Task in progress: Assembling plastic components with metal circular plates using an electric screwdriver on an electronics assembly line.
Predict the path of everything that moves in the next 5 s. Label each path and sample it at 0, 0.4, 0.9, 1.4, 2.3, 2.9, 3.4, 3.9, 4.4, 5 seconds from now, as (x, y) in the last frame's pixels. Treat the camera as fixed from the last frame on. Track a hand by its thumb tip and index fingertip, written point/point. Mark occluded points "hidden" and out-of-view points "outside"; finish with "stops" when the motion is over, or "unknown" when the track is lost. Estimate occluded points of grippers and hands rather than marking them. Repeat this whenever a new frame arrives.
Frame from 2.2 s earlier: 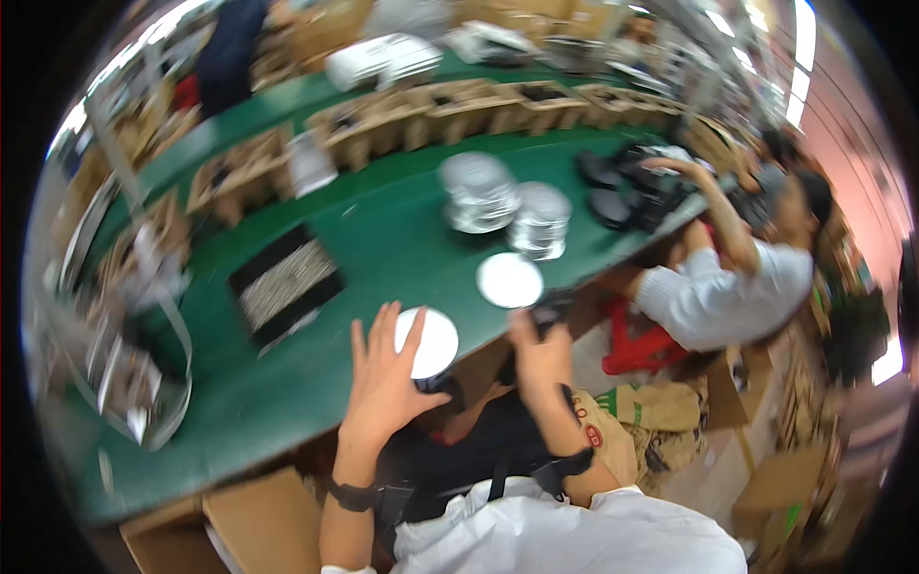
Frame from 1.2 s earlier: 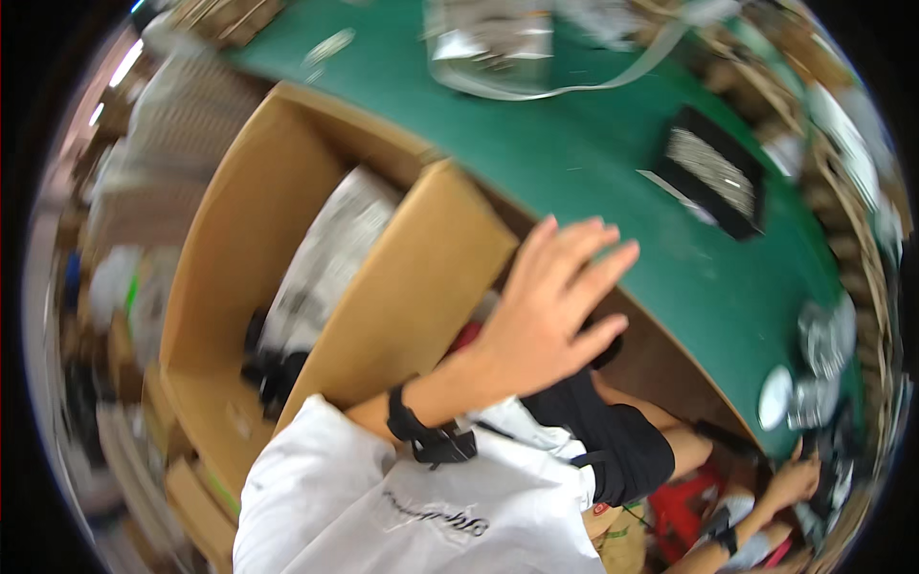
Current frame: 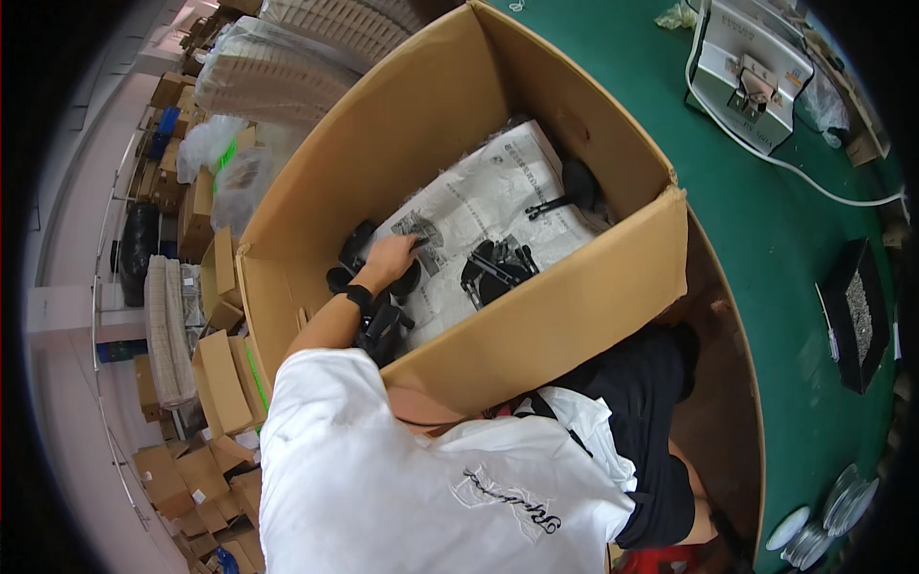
black round plastic base: hidden (489, 277) (476, 235) (651, 251) (781, 451) (781, 486) stops
black round plastic base: hidden hidden (488, 200) (490, 341) (778, 367) (775, 387) (779, 417) (779, 417) (779, 417) (776, 429)
round metal plate: (787, 528) (787, 528) (787, 528) (787, 528) (787, 528) (782, 517) (784, 479) stops
round metal plate: hidden hidden hidden hidden hidden (790, 528) (790, 528) (790, 528) (784, 525) (797, 454)
left hand: (422, 257)/(421, 242) (494, 260)/(491, 250) (463, 222)/(468, 219) (559, 243)/(586, 255) (789, 407)/(797, 396) (728, 455)/(805, 412) (745, 492)/(806, 443) (742, 482)/(805, 447) (742, 483)/(806, 446) (736, 441)/(815, 396)
right hand: outside outside outside (668, 397)/(701, 302) (754, 441)/(793, 451) (757, 510)/(780, 519) (748, 489)/(774, 487) (739, 485)/(775, 481) (766, 527)/(784, 532) (786, 472)/(792, 472)

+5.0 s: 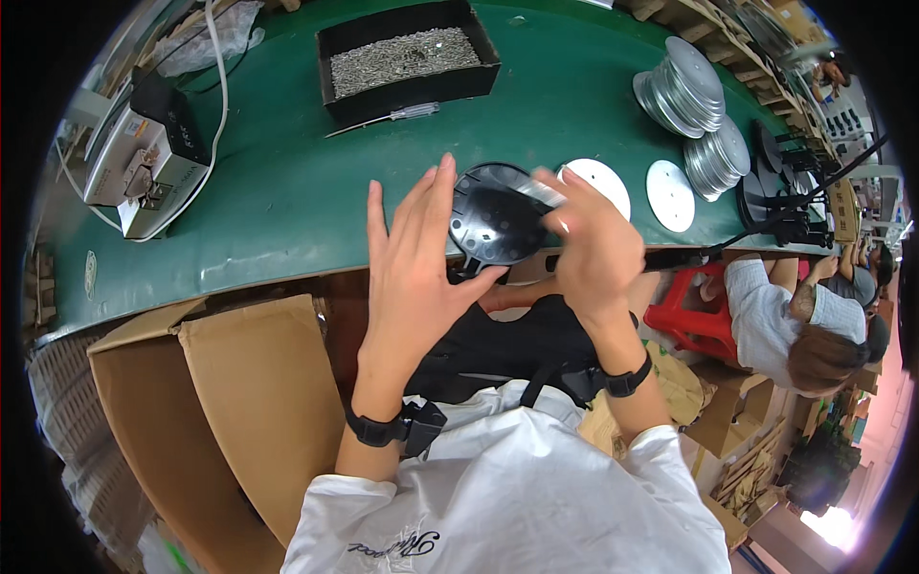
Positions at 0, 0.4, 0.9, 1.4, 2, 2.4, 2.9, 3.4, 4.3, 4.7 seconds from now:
black electric screwdriver: (663, 260) (663, 260) (663, 260) (663, 260) (663, 260) (663, 260) (643, 277) (623, 336) (660, 352) (703, 368)
round metal plate: (537, 191) (497, 231) (492, 207) stops
left hand: (491, 272)/(453, 161) (501, 266)/(447, 173) (494, 261)/(457, 187) (488, 260)/(464, 189) (478, 259)/(468, 199) (494, 264)/(464, 189) (397, 89)/(384, 77) (477, 169)/(474, 152) (517, 349)/(512, 340) (524, 357)/(519, 348)
right hand: (553, 215)/(560, 203) (505, 295)/(495, 237) (524, 280)/(497, 220) (488, 252)/(505, 213) (498, 256)/(505, 210) (622, 258)/(653, 231) (601, 266)/(625, 253) (579, 348)/(584, 304) (670, 350)/(658, 321) (703, 361)/(681, 334)

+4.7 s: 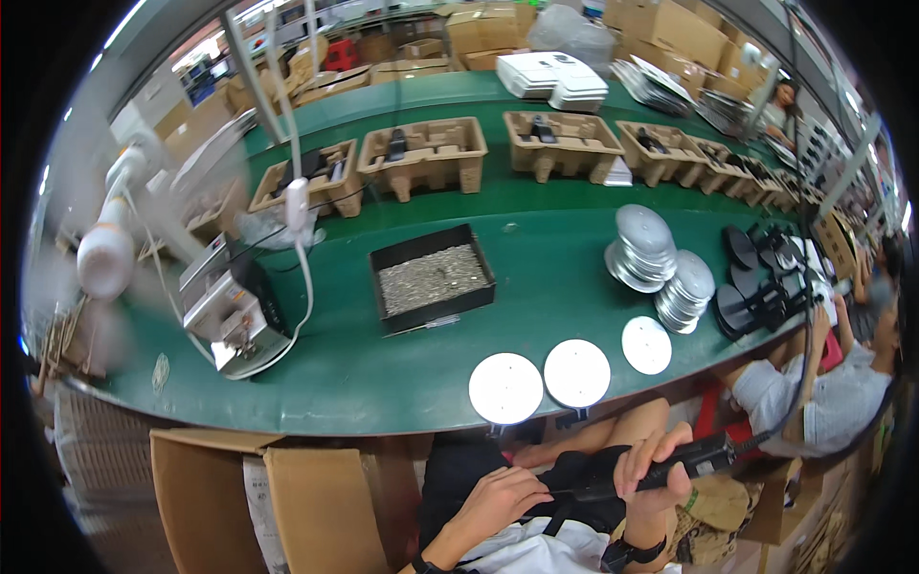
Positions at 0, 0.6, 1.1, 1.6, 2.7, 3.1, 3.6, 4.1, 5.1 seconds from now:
black electric screwdriver: (658, 472) (667, 454) (648, 296) (723, 411) (698, 466) (663, 431) (552, 307) (708, 424) hidden
black round plastic base: (505, 395) (505, 395) (505, 395) (505, 395) (505, 395) (505, 395) (505, 395) (522, 388) (685, 448)
round metal plate: (505, 387) (505, 387) (505, 387) (505, 387) (505, 387) (505, 387) (505, 387) (524, 381) hidden
left hand: (546, 499)/(542, 492) (565, 500)/(567, 455) (431, 273)/(418, 264) (457, 300)/(455, 292) (544, 473)/(555, 467) (526, 457)/(539, 449) (524, 434)/(488, 349) (543, 411)/(508, 340) (666, 481)/(710, 431)
right hand: (680, 467)/(663, 452) (682, 468)/(669, 434) (623, 259)/(620, 269) (793, 411)/(775, 375) (808, 510)/(797, 439) (759, 463)/(720, 392) (529, 269)/(526, 274) (762, 415)/(739, 397) (669, 453)/(698, 424)

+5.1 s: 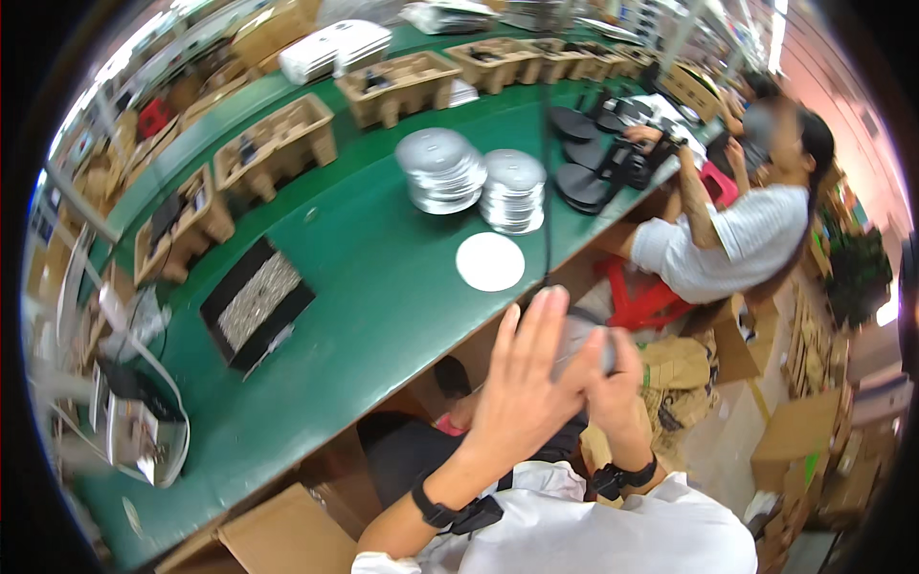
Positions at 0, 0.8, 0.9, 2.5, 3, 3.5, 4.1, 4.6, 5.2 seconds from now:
round metal plate: (490, 261) (490, 261) (490, 261) (490, 261) (490, 261) (490, 261) (490, 261) (498, 285) (411, 333)
black round plastic base: hidden hidden hidden outside (417, 377) (414, 348) (406, 336) (389, 349) (389, 349)
black round plastic base: hidden hidden hidden hidden (299, 427) (285, 389) (335, 389) (351, 398) (341, 374)
left hand: (581, 389)/(593, 324) outside outside outside (267, 472)/(311, 469) (338, 444)/(327, 422) (361, 439)/(361, 418) (348, 452)/(363, 420) (444, 388)/(362, 328)
right hand: (573, 358)/(593, 315) (594, 138)/(594, 125) (593, 149)/(593, 136) (526, 386)/(483, 339) (489, 359)/(467, 332) (446, 380)/(443, 337) (444, 395)/(434, 333) (522, 316)/(502, 287) (433, 397)/(411, 344)

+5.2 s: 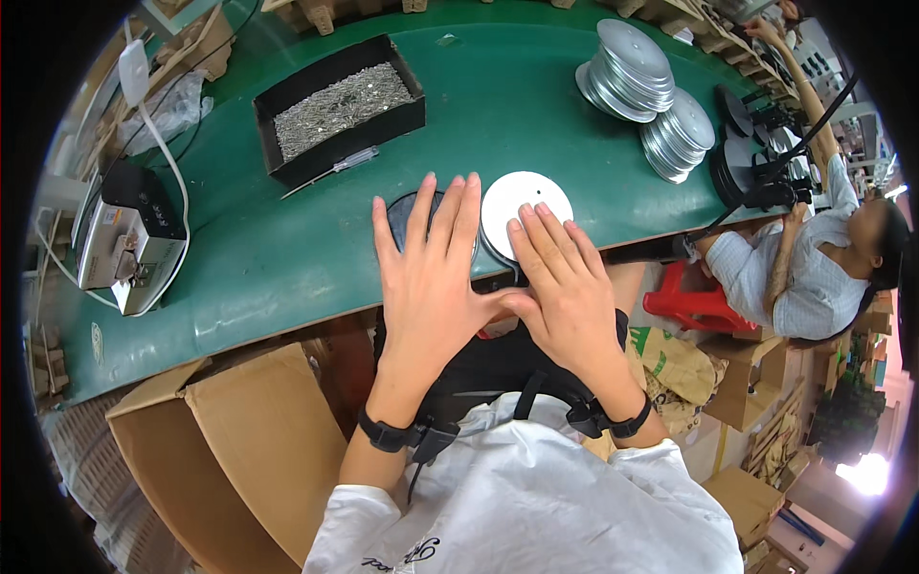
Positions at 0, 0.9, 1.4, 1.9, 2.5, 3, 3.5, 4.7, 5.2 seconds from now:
black electric screwdriver: (646, 251) (646, 251) (646, 251) (646, 251) (646, 251) (646, 251) (646, 251) (559, 293) (684, 378)
round metal plate: (633, 50) (627, 45) (435, 208) (432, 236) stops
left hand: (525, 292)/(470, 184) (522, 281)/(478, 199) (466, 291)/(390, 187) (469, 293)/(406, 214) (460, 292)/(409, 217) (456, 296)/(410, 224) (451, 298)/(417, 216) (372, 205)/(376, 199) (499, 375)/(503, 364)
right hand: (507, 296)/(515, 227) (614, 81)/(632, 35) (474, 249)/(444, 199) (462, 301)/(433, 241) (489, 284)/(458, 211) (478, 275)/(470, 210) (469, 277)/(477, 212) (530, 319)/(530, 293) (770, 397)/(757, 370)

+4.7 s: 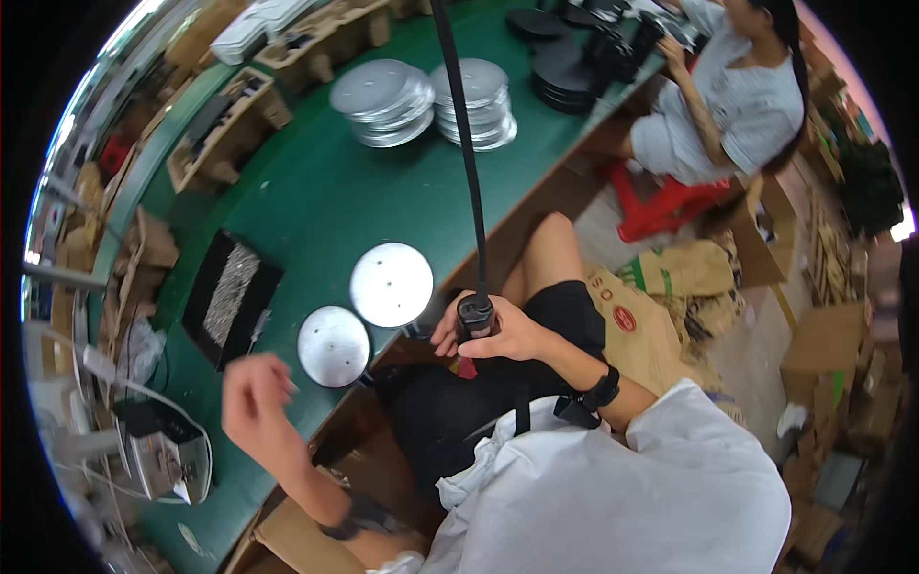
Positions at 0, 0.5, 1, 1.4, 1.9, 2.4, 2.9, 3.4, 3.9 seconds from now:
black electric screwdriver: (475, 319) (608, 326) (601, 341) (589, 354) (465, 321) (364, 151) (662, 293) (582, 315) (572, 308)
left hand: (271, 367)/(273, 360) (464, 417)/(458, 408) (473, 421)/(464, 413) (485, 422)/(479, 414) (448, 413)/(382, 374) (322, 415)/(309, 403) (253, 290)/(248, 282) (229, 278)/(227, 279) (255, 315)/(254, 318)
right hand: (457, 359)/(449, 336) (693, 299)/(651, 284) (724, 300)/(690, 285) (736, 304)/(692, 287) (596, 201)/(507, 218) (285, 177)/(296, 174) (721, 278)/(682, 260) (559, 339)/(559, 321) (574, 324)/(571, 309)

